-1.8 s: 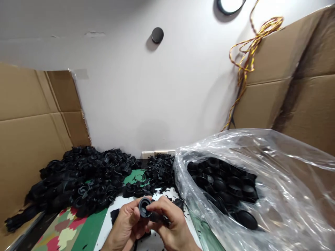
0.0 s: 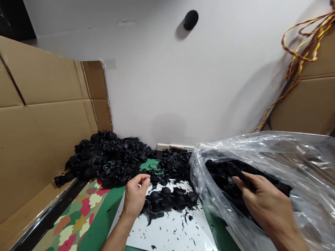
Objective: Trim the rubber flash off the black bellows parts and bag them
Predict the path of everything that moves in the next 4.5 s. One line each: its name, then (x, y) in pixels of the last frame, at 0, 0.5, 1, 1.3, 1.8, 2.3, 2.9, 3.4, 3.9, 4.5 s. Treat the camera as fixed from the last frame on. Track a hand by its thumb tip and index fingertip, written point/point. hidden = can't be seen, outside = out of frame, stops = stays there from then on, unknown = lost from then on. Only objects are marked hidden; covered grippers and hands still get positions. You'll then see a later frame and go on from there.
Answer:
black-handled trimming tool: (244, 180) (214, 161) (220, 169) (208, 177) (197, 192) (195, 196) (197, 185) (200, 192) (196, 201) (202, 183)
black rubber bellows: hidden hidden (161, 170) (161, 185) (162, 190) (164, 191) (161, 188) (163, 190) (166, 192) (162, 192)
left hand: (149, 178)/(150, 178) (190, 187)/(199, 192) (168, 173)/(162, 165) (165, 183)/(160, 175) (167, 189)/(159, 183) (168, 191)/(160, 186) (158, 182)/(155, 182) (162, 185)/(158, 183) (170, 192)/(163, 189) (159, 180)/(157, 184)
right hand: (233, 177)/(232, 174) (203, 163)/(196, 164) (209, 170)/(198, 169) (189, 179)/(190, 178) (178, 189)/(177, 187) (178, 194)/(177, 191) (185, 185)/(184, 188) (182, 191)/(180, 188) (177, 196)/(174, 197) (191, 183)/(186, 188)

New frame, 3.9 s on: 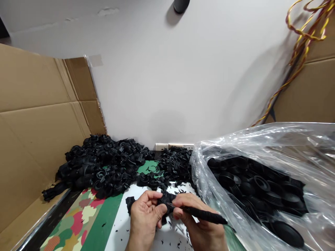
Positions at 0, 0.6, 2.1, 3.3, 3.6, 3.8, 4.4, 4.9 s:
black-handled trimming tool: (200, 214) (206, 190) (160, 225) (189, 200) (186, 202) (189, 200) (205, 183) (194, 189)
black rubber bellows: (166, 202) (161, 202) (144, 185) (165, 201) (167, 204) (168, 202) (171, 208) (156, 191)
left hand: (170, 203)/(162, 198) (156, 189)/(156, 192) (141, 177)/(139, 180) (171, 205)/(170, 190) (171, 204)/(172, 189) (177, 213)/(171, 193) (174, 205)/(176, 205) (153, 185)/(156, 179)
right hand: (178, 208)/(175, 210) (193, 191)/(188, 196) (174, 217)/(170, 228) (173, 200)/(172, 201) (173, 204)/(171, 199) (174, 203)/(173, 202) (188, 186)/(196, 194) (183, 190)/(179, 188)

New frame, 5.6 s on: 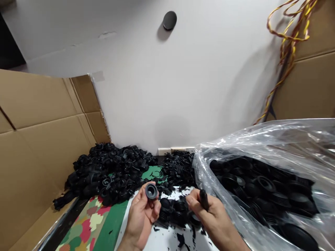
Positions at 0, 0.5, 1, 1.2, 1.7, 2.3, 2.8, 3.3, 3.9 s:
black-handled trimming tool: (204, 200) (202, 193) (188, 208) (183, 205) (173, 207) (200, 193) (195, 197) (192, 201) (189, 204)
black rubber bellows: (151, 192) (161, 198) (166, 202) (166, 203) (166, 206) (167, 204) (165, 203) stops
left hand: (146, 186)/(151, 184) (158, 192)/(162, 201) (162, 194)/(163, 205) (164, 196)/(164, 207) (170, 202)/(164, 216) (163, 196)/(162, 211) (160, 195)/(160, 210) (160, 194)/(162, 207) (161, 194)/(160, 190)
right hand: (186, 197)/(195, 215) (189, 190)/(188, 199) (176, 202)/(176, 216) (174, 202)/(175, 215) (177, 210)/(172, 216) (188, 191)/(195, 203) (187, 196)/(189, 204) (183, 199)/(181, 201) (178, 201)/(181, 213)

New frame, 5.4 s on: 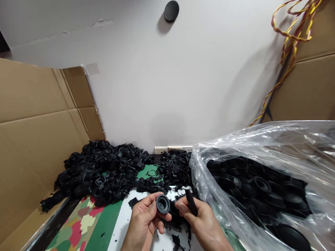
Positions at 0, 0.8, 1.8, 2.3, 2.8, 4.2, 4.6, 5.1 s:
black-handled trimming tool: (191, 203) (182, 202) (195, 199) (194, 200) (188, 207) (188, 204) (223, 196) (206, 206)
black rubber bellows: (163, 204) (170, 215) (166, 208) (166, 208) (166, 210) (168, 215) stops
left hand: (160, 199)/(163, 196) (170, 205)/(174, 202) (164, 201)/(166, 197) (163, 201)/(163, 199) (170, 221)/(168, 201) (170, 215)/(172, 212) (170, 215)/(171, 214) (172, 216)/(173, 215)
right hand: (178, 202)/(181, 213) (167, 201)/(171, 208) (179, 200)/(180, 208) (178, 201)/(178, 209) (171, 209)/(172, 214) (174, 206)/(182, 224) (210, 190)/(192, 195) (184, 209)/(184, 207)

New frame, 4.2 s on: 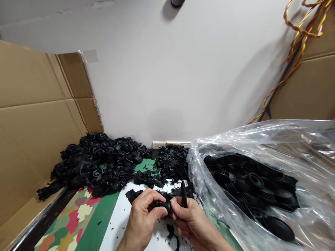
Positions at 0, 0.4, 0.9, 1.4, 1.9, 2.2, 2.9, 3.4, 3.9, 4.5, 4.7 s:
black-handled trimming tool: (184, 196) (218, 189) (201, 198) (199, 202) (208, 194) (199, 201) (197, 214) (199, 197) (199, 201) (197, 207) (200, 216)
left hand: (166, 206)/(167, 203) (165, 206)/(166, 205) (167, 206)/(168, 206) (168, 209)/(169, 211) (168, 211)/(168, 207) (168, 210)/(169, 208) (169, 213)/(170, 213) (167, 210)/(164, 201) (165, 210)/(162, 207) (167, 212)/(164, 210) (167, 214)/(165, 211)
right hand: (170, 197)/(176, 214) (206, 183)/(188, 187) (179, 201)/(179, 198) (176, 204)/(177, 209) (184, 193)/(185, 195) (175, 204)/(176, 203) (175, 207)/(173, 213) (179, 196)/(179, 199) (176, 204)/(175, 204) (172, 208)/(171, 212) (179, 202)/(175, 206)

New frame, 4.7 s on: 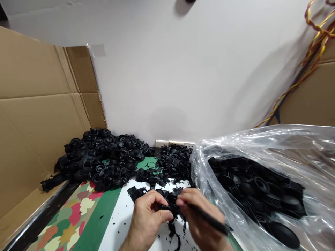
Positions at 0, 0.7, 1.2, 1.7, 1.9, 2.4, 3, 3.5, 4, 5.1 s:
black-handled trimming tool: (204, 216) (203, 200) (200, 204) (198, 206) (202, 203) (199, 203) (207, 196) (205, 189) (185, 194) (181, 195)
black rubber bellows: (164, 208) (165, 208) (164, 209) (164, 208) (165, 208) (165, 209) (166, 207) (166, 203) (164, 202) (164, 199)
left hand: (169, 213)/(167, 209) (168, 212)/(167, 206) (171, 213)/(168, 210) (174, 212)/(169, 210) (171, 211)/(169, 208) (171, 214)/(169, 211) (171, 213)/(168, 205) (173, 212)/(165, 199) (168, 200)/(159, 195) (166, 204)/(160, 202)
right hand: (182, 201)/(178, 205) (181, 202)/(179, 202) (176, 206)/(175, 207) (177, 202)/(175, 207) (178, 202)/(177, 205) (177, 203)/(176, 210) (185, 197)/(183, 198) (188, 189)/(185, 197) (171, 205)/(170, 204) (167, 206)/(167, 210)

